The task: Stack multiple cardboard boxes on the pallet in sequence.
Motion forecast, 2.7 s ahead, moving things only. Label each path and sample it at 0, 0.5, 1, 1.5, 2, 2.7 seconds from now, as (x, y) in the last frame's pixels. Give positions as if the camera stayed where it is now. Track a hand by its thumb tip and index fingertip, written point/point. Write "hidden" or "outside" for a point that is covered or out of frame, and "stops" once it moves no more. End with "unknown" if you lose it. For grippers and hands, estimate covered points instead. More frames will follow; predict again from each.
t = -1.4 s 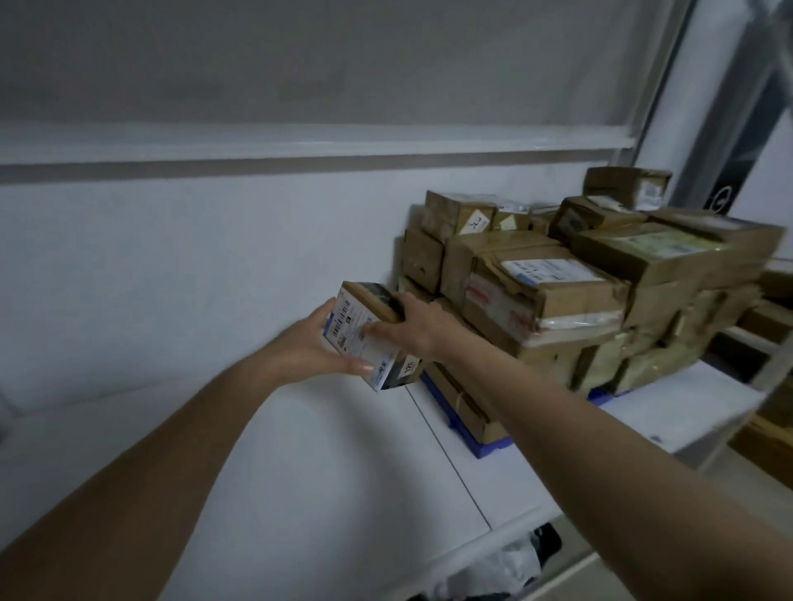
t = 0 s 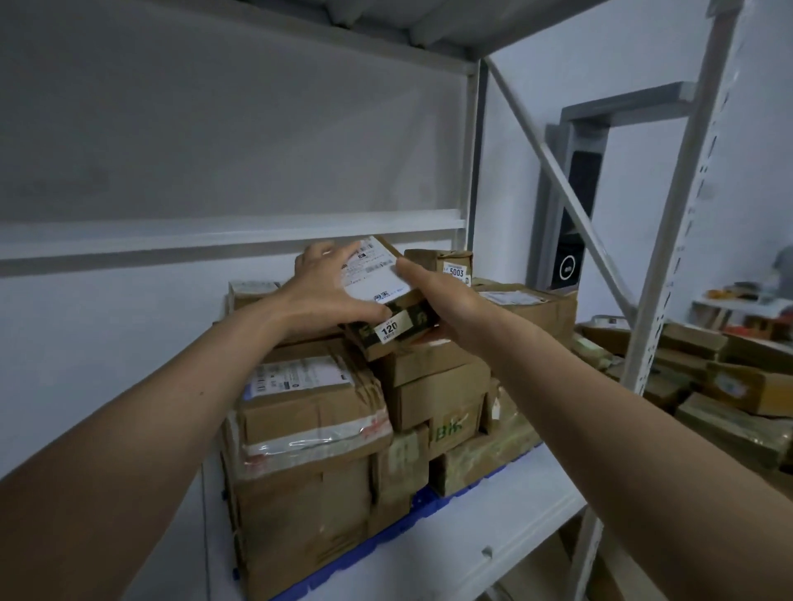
small brown and black cardboard box labeled 120: (385, 299) (344, 293) (323, 311) (324, 320) (319, 319) (315, 315)
left hand: (390, 315)/(358, 236) (360, 276)/(321, 241) (334, 307)/(300, 278) (336, 280)/(298, 277) (258, 287)/(233, 307) (248, 325)/(275, 356)
right hand: (393, 265)/(387, 294) (366, 260)/(361, 261) (331, 270)/(327, 278) (327, 275)/(325, 277) (299, 291)/(288, 274) (296, 318)/(291, 284)

